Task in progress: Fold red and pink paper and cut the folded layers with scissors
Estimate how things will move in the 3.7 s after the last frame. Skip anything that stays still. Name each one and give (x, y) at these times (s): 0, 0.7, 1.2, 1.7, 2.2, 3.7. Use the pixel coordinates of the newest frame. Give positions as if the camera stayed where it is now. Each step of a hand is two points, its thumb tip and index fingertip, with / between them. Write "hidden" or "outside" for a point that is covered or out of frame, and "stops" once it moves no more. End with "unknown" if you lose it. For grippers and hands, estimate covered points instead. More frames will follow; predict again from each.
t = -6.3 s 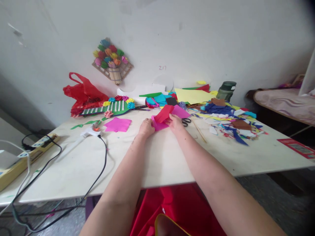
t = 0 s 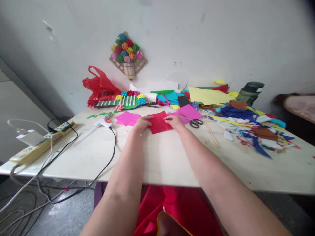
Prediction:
red paper: (159, 123) (159, 123) (159, 123) (159, 123) (158, 123) (153, 125)
left hand: (153, 125)/(154, 117) (153, 126)/(157, 118) (155, 123)/(155, 118) (151, 125)/(155, 117) (151, 125)/(155, 117) (153, 119)/(150, 122)

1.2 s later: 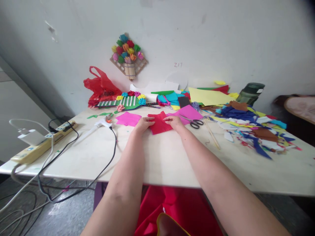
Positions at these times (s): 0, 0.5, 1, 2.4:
left hand: (156, 124)/(156, 118) (152, 125)/(156, 118) (152, 126)/(155, 118) (154, 120)/(150, 123)

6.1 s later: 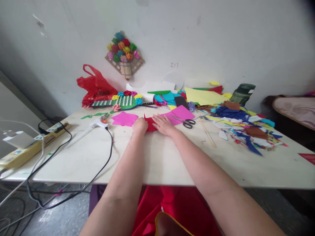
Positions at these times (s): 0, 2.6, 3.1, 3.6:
red paper: (150, 124) (154, 117) (151, 117) (152, 118)

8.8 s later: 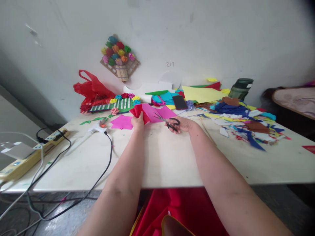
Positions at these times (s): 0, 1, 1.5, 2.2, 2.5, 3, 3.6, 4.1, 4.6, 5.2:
black-handled scissors: (168, 123) (161, 124) (159, 124) (157, 123) stops
right hand: (166, 120)/(166, 126) (159, 121)/(157, 129) (156, 119)/(155, 127) stops

